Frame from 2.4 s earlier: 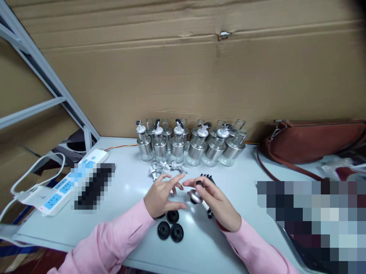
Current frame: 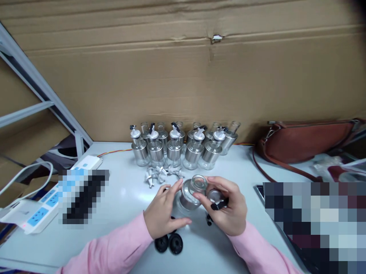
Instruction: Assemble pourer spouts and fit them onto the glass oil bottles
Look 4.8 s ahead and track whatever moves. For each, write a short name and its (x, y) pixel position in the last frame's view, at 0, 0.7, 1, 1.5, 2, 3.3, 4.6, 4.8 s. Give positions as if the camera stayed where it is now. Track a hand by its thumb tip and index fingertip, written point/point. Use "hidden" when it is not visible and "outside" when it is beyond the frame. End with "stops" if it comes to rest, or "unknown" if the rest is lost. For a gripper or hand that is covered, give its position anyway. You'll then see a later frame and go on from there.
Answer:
assembled silver pourer with black lever: (216, 199) (218, 174) (217, 177) (201, 182) (201, 182) (250, 170) (245, 137) (239, 133)
glass oil bottle with steel sleeve: (189, 196) (189, 199) (190, 199) (186, 200) (188, 200) (210, 191) (229, 154) (228, 153)
left hand: (191, 222)/(183, 179) (189, 218)/(187, 185) (189, 218)/(187, 185) (189, 217)/(187, 186) (189, 219)/(187, 186) (185, 214)/(184, 184) (152, 179)/(148, 159) (152, 184)/(154, 165)
right hand: (197, 193)/(205, 180) (217, 186)/(230, 174) (209, 197)/(217, 173) (196, 198)/(193, 183) (195, 199)/(207, 174) (235, 178)/(265, 174) (219, 164)/(242, 142) unknown

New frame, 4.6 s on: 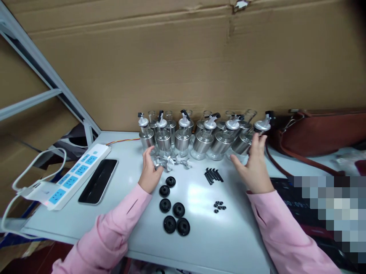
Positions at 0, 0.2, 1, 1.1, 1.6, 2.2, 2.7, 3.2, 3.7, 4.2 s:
assembled silver pourer with black lever: (264, 124) (257, 119) stops
bunch of silver spout bodies: (173, 162) (173, 162) (179, 165) (181, 164) (182, 167) (184, 171) (182, 171) (181, 176) (180, 175) (178, 174)
left hand: (160, 167)/(156, 148) (159, 172)/(161, 154) (165, 173)/(173, 159) (166, 174)/(176, 161) (173, 179)/(180, 175) (170, 178)/(176, 175) (169, 184)/(178, 162) (185, 197)/(181, 162) (184, 190)/(181, 162) (179, 184)/(181, 165)

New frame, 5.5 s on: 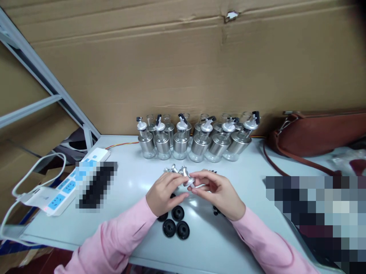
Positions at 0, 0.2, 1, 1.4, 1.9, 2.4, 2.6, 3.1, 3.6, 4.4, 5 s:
silver spout body: (188, 182) (189, 187) (194, 186) (193, 187) (193, 186) (193, 186) stops
left hand: (188, 194)/(189, 180) (189, 197)/(189, 182) (194, 205)/(196, 190) (191, 200)/(192, 188) (191, 200)/(193, 188) (191, 200)/(194, 188) (191, 200)/(194, 189) (191, 200)/(194, 189) stops
right hand: (192, 190)/(189, 175) (192, 194)/(187, 187) (198, 182)/(195, 181) (219, 202)/(219, 204) (225, 205)/(226, 207) (224, 214)/(231, 212) (227, 215)/(231, 212) (233, 204)/(232, 206) (220, 195)/(221, 200) (207, 197)/(213, 203) (206, 200)/(215, 204)

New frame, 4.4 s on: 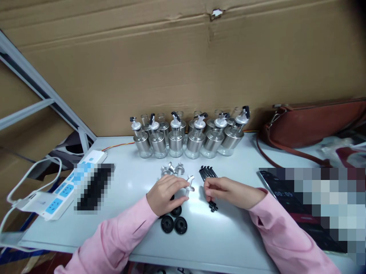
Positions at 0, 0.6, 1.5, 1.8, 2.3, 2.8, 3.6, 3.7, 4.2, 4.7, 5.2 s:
silver spout body: (190, 184) (190, 184) (189, 184) (192, 188) (192, 188) (192, 189) (195, 192) (195, 192) (192, 189) (190, 186) (190, 186)
small black spout cap: hidden hidden (201, 192) (201, 192) hidden hidden hidden hidden (209, 202) (209, 198) (211, 203)
small black spout cap: hidden hidden (202, 176) (199, 177) (198, 179) (200, 181) (203, 185) (203, 185) (200, 181) (197, 177) (195, 177)
left hand: (188, 197)/(190, 186) (188, 198)/(190, 187) (188, 198)/(188, 186) (190, 200)/(190, 188) (190, 202)/(190, 189) (190, 203)/(192, 189) (192, 205)/(192, 193) (192, 205)/(192, 192) (190, 203)/(191, 188) (188, 199)/(189, 186) (189, 200)/(188, 188)
right hand: (203, 191)/(209, 197) (201, 195)/(210, 198) (201, 180)/(202, 176) (198, 182)/(201, 179) (199, 183)/(199, 180) (201, 180)/(190, 181) (203, 184)/(194, 186) (202, 183)/(192, 185) (208, 204)/(208, 204) (214, 200)/(207, 201) (214, 202)/(210, 201)

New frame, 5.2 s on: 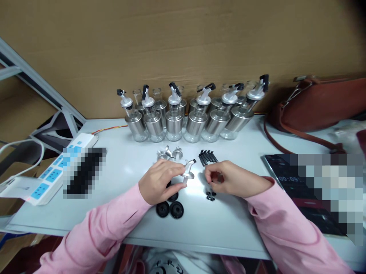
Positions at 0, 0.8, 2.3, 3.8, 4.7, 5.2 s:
silver spout body: (189, 170) (193, 175) (199, 156) (194, 166) (185, 165) (186, 171)
black ribbed stopper: (173, 197) (173, 197) (181, 165) (188, 170) (185, 172) (186, 177)
small black spout cap: (194, 161) (201, 166) (203, 152) hidden hidden hidden
left hand: (187, 185)/(187, 172) (189, 188)/(192, 175) (173, 165)/(173, 163) (181, 174)/(181, 170) (186, 179)/(188, 163) (190, 187)/(189, 167)
right hand: (213, 186)/(210, 186) (202, 181)/(194, 169) (207, 159)/(208, 155) (197, 161)/(193, 159) (189, 181)/(180, 163) (193, 185)/(184, 170)

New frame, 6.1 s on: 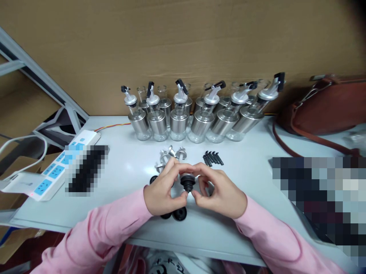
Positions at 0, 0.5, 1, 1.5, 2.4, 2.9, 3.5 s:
black ribbed stopper: (188, 183) (188, 187) (188, 189) (189, 183) (188, 181) (187, 182) (180, 181)
black flip lever: (206, 160) (206, 160) (206, 160) (206, 160) (206, 160) (206, 160) (198, 170)
left hand: (183, 192)/(198, 170) (184, 194)/(195, 175) (185, 194)/(194, 174) (186, 188)/(183, 182) (192, 187)/(193, 173) (191, 186)/(195, 173) (178, 182)/(193, 163)
right hand: (195, 193)/(187, 178) (196, 197)/(192, 188) (196, 196)/(192, 187) (198, 188)/(187, 178) (191, 181)/(196, 178) (206, 163)/(206, 167) (203, 173)/(202, 174)

